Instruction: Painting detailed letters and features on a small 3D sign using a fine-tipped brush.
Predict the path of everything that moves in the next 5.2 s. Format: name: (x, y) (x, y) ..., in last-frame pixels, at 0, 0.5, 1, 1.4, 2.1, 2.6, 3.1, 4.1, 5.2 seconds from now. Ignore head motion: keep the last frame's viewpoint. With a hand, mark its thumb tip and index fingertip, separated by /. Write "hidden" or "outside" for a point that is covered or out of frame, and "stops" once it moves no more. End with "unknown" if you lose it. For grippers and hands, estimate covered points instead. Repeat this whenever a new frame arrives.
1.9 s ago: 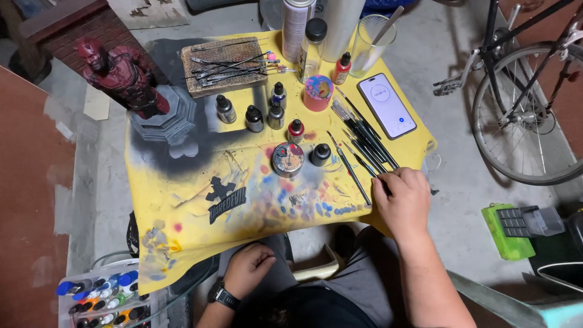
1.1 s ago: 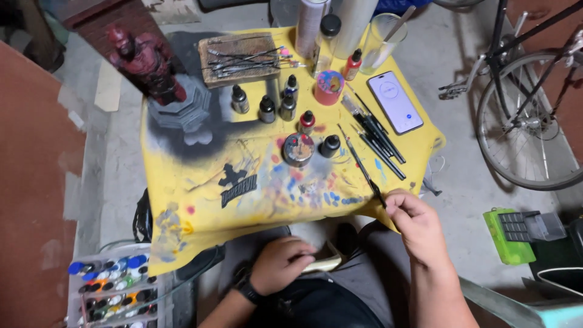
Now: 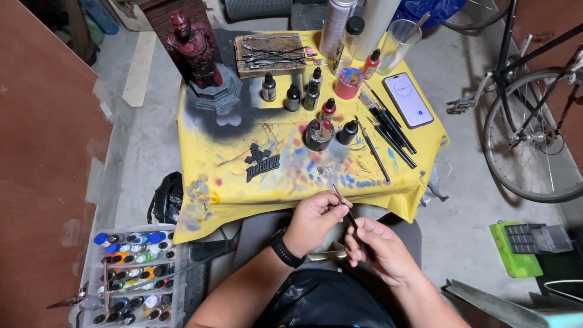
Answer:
black fine-tipped paintbrush: (353, 223) (350, 207) (365, 209) (380, 102) (363, 152) (349, 191) (396, 202) (357, 211) (360, 205)
red paint bottle with white label: (328, 110) (328, 110) (328, 110) (328, 110) (336, 111) (320, 203) (356, 199) (327, 221) (325, 220)
black bottle cap: (331, 102) (331, 102) (331, 102) (331, 102) (331, 157) (331, 201) (377, 197) (339, 216) (341, 213)
round paint-smeared palette tin: (319, 134) (319, 134) (319, 134) (319, 134) (319, 134) (319, 134) (326, 132) (312, 152) (312, 152)
right hand: (356, 229)/(355, 237) (354, 218)/(353, 198) (362, 214)/(354, 207) (360, 113)/(359, 100) (340, 110)/(346, 100) (332, 207)/(331, 192) (373, 200)/(374, 191) (339, 221)/(348, 222) (351, 220)/(342, 211)

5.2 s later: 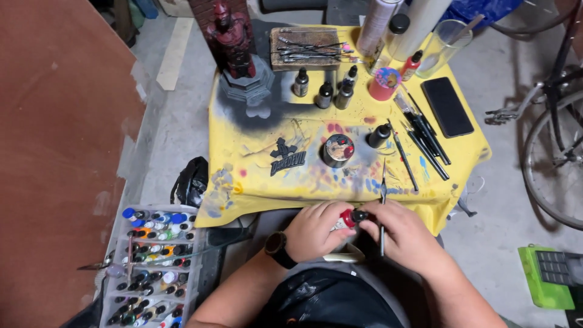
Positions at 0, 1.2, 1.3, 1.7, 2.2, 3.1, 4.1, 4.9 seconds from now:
black fine-tipped paintbrush: (383, 210) (382, 204) (378, 208) (403, 205) (388, 165) stops
red paint bottle with white label: (344, 220) (342, 220) (343, 221) (338, 222) (325, 144) (340, 145) stops
black bottle cap: (361, 216) (361, 214) (360, 215) (381, 213) (371, 164) stops
left hand: (352, 231)/(350, 209) (352, 231)/(346, 209) (353, 232)/(348, 208) (337, 222)/(347, 218) (323, 151)/(324, 133) (334, 139)/(341, 130) (335, 140)/(339, 132) (329, 141)/(336, 132)
right hand: (371, 224)/(362, 214) (356, 225)/(358, 208) (357, 223)/(359, 211) (376, 219)/(374, 206) (373, 175)/(375, 161) stops

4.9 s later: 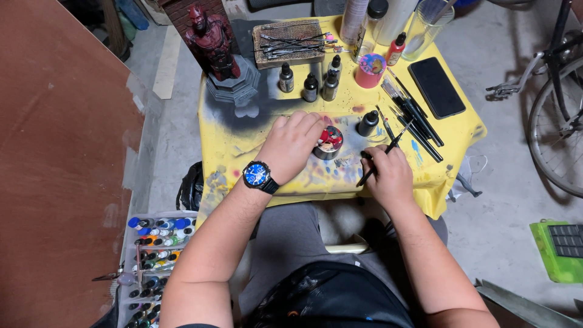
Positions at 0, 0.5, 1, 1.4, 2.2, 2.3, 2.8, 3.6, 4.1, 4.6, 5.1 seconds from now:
black fine-tipped paintbrush: (383, 154) (399, 155) (381, 180) (387, 197) (386, 202) (385, 199) (429, 202) (398, 148) (393, 148) stops
red paint bottle with white label: (322, 137) (311, 139) (333, 196) (349, 210) (346, 211) (348, 210) (311, 168) (297, 116) stops
black bottle cap: (366, 155) (370, 154) (350, 194) (363, 205) (367, 207) (367, 207) (327, 167) (297, 108) stops
left hand: (316, 134)/(322, 124) (314, 146)/(312, 127) (335, 198)/(343, 186) (346, 208)/(359, 205) (351, 216)/(355, 200) (351, 216)/(356, 198) (322, 176)/(320, 153) (290, 129)/(285, 107) (278, 168)/(267, 134) (284, 168)/(274, 131) (281, 166)/(277, 135)
right hand: (366, 160)/(369, 152) (366, 158)/(374, 149) (351, 199)/(349, 192) (363, 212)/(363, 196) (365, 216)/(364, 199) (365, 215)/(364, 205) (428, 189)/(406, 170) (389, 141)/(385, 139) (378, 142)/(376, 141) (378, 144)/(377, 145) (373, 145)/(373, 144)

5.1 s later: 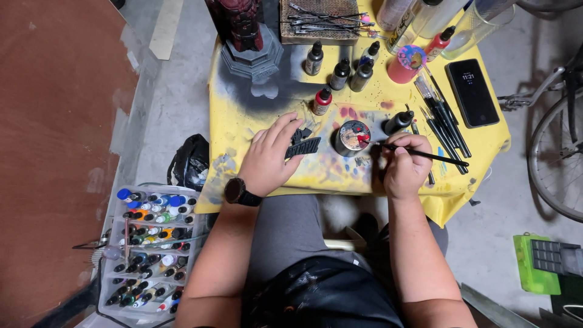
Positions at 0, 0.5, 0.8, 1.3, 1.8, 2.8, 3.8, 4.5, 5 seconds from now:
small black Daredevil 3D sign: (302, 144) (303, 144) (302, 144) (301, 144) (300, 146) (300, 136) (309, 134) (308, 137) (309, 131)

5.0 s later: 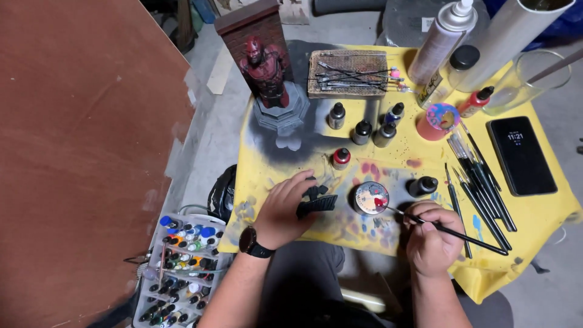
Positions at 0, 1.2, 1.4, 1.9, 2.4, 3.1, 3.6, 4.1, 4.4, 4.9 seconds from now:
black fine-tipped paintbrush: (444, 230) (470, 208) (460, 223) (455, 219) (457, 218) (451, 230) (452, 239) (462, 231) (459, 228) (453, 236)
small black Daredevil 3D sign: (317, 201) (323, 189) (325, 192) (320, 197) (324, 195) (323, 200) (322, 198) (324, 200) stops
left hand: (313, 215)/(315, 185) (329, 197)/(318, 174) (331, 201)/(319, 175) (321, 207)/(319, 174) (324, 212)/(324, 178) stops
right hand: (425, 223)/(423, 220) (471, 205)/(461, 203) (483, 235)/(455, 221) (440, 213)/(438, 210) (442, 218)/(442, 217) (436, 222)/(434, 218) (432, 222)/(433, 223) (442, 222)/(442, 222) (442, 220)/(441, 219) (433, 224)/(437, 220)

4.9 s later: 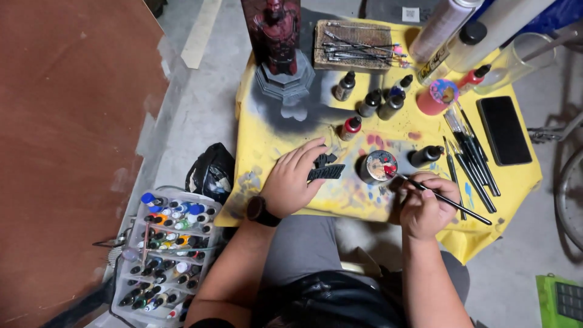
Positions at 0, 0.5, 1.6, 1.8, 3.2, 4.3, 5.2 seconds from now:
black fine-tipped paintbrush: (442, 199) (398, 209) (387, 205) stops
right hand: (425, 188)/(427, 185) (386, 200)/(388, 197) (372, 194)/(376, 193) (371, 193)/(375, 193) (369, 192)/(372, 192) stops

